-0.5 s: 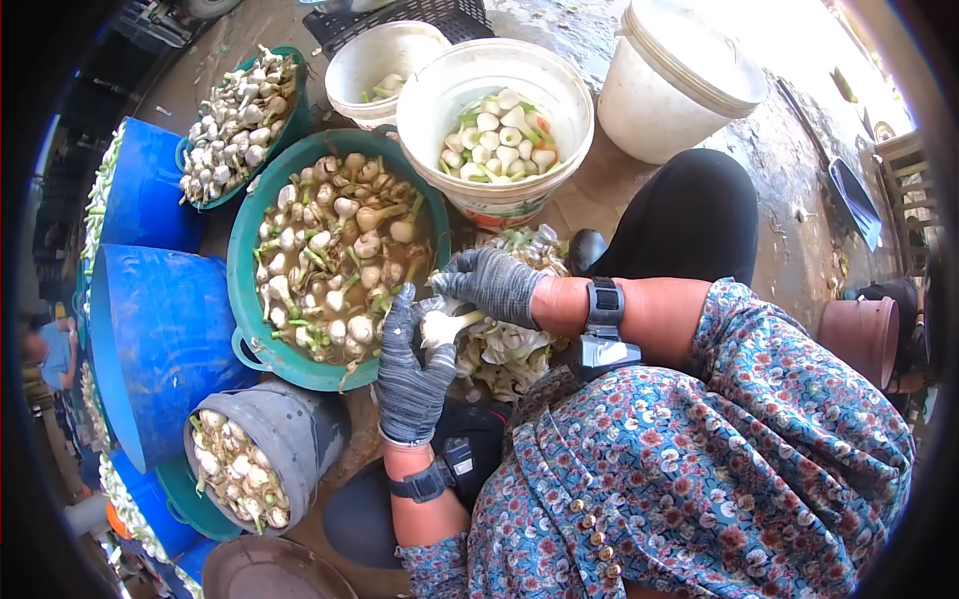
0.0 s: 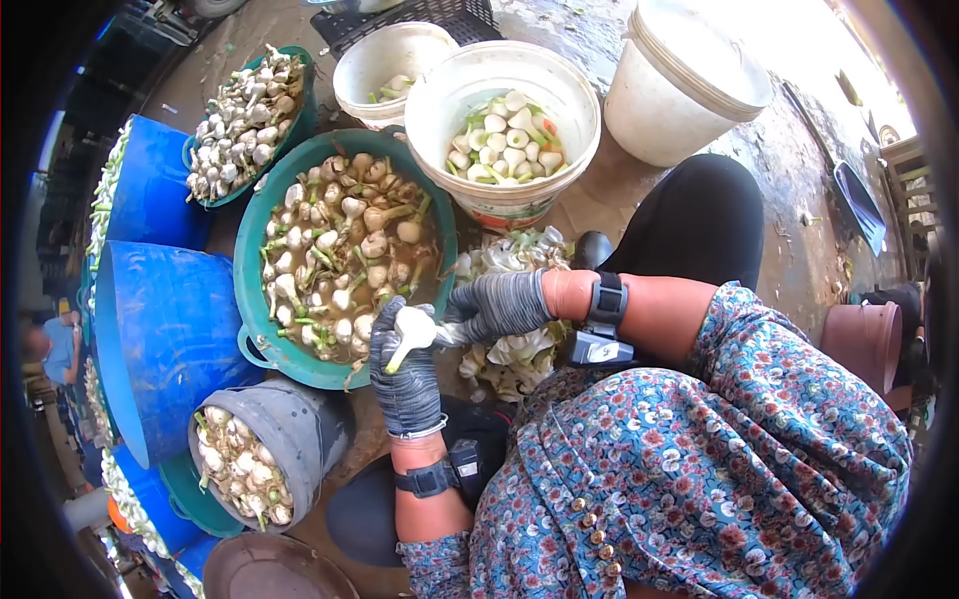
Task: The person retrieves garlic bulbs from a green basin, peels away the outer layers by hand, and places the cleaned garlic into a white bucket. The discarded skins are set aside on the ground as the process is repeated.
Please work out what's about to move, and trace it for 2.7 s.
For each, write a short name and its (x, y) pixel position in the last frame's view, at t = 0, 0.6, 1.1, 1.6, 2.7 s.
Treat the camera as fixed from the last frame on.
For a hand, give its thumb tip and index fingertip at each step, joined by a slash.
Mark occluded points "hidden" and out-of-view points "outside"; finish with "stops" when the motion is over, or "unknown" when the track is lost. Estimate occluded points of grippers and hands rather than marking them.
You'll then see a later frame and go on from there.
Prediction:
white garlic bulb with green stem: (414, 328) (416, 318) (433, 309) hidden hidden
left hand: (417, 322)/(403, 300) (419, 323)/(402, 306) (426, 320)/(406, 295) (387, 328)/(374, 315) (387, 317)/(399, 294)
right hand: (458, 342)/(456, 330) (434, 301)/(442, 292) (435, 264)/(441, 293) (369, 222)/(377, 210) (413, 337)/(383, 287)

